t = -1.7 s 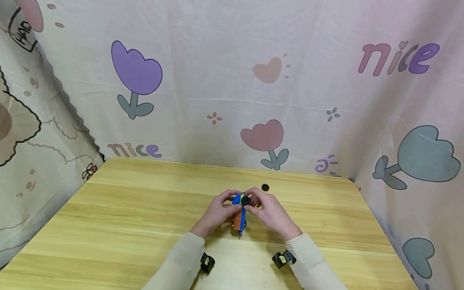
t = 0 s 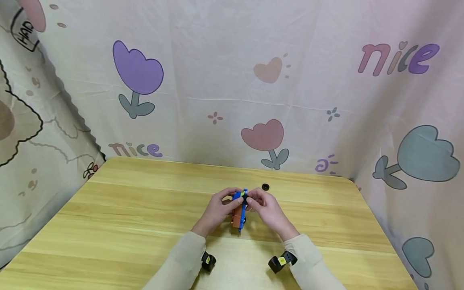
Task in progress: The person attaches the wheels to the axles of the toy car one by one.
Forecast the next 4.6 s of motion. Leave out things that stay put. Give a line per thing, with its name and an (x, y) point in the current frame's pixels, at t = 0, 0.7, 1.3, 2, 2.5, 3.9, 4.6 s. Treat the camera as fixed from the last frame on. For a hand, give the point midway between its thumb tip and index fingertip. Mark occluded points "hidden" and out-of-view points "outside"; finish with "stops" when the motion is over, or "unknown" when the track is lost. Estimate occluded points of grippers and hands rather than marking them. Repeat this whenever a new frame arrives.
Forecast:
blue and orange toy car: (240, 209) (242, 207) (239, 202) stops
black toy wheel: (246, 198) (247, 196) (245, 191) (241, 187) (241, 188) stops
left hand: (238, 196) (235, 197) (233, 192) (229, 189) (230, 193) (230, 197) (232, 198)
right hand: (242, 200) (245, 197) (246, 196) (273, 197) (265, 189) (261, 192) (262, 193)

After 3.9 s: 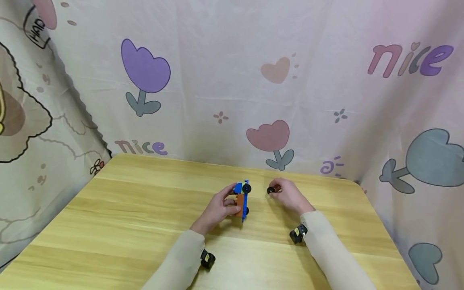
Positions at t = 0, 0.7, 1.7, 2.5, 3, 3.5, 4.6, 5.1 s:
black toy wheel: (270, 190) (271, 192) (271, 199) (267, 203) (264, 205) (257, 206) (249, 207) (248, 207)
right hand: (266, 192) (266, 194) (266, 201) (263, 206) (260, 207) (252, 209) (242, 211) (240, 210)

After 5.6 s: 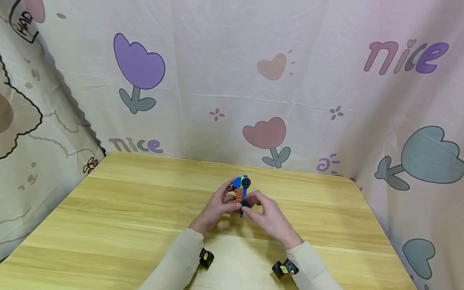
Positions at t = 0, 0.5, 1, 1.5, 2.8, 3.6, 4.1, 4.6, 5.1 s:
black toy wheel: (246, 182) (245, 182) (247, 183) (246, 182) (234, 183) stops
black toy wheel: (245, 205) (244, 205) (244, 207) (244, 206) (245, 203) (252, 194) (252, 191) (251, 192) (251, 188)
left hand: (234, 192) (234, 192) (235, 191) (235, 191) (226, 191) stops
right hand: (238, 205) (241, 206) (240, 207) (240, 207) (241, 210) (252, 203) (253, 202) (250, 204) (252, 199)

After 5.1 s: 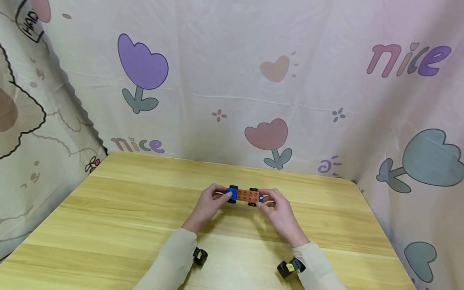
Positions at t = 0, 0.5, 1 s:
blue and orange toy car: (244, 196) (244, 191) (243, 186)
left hand: (225, 193) (226, 189) (225, 183)
right hand: (253, 199) (253, 196) (252, 188)

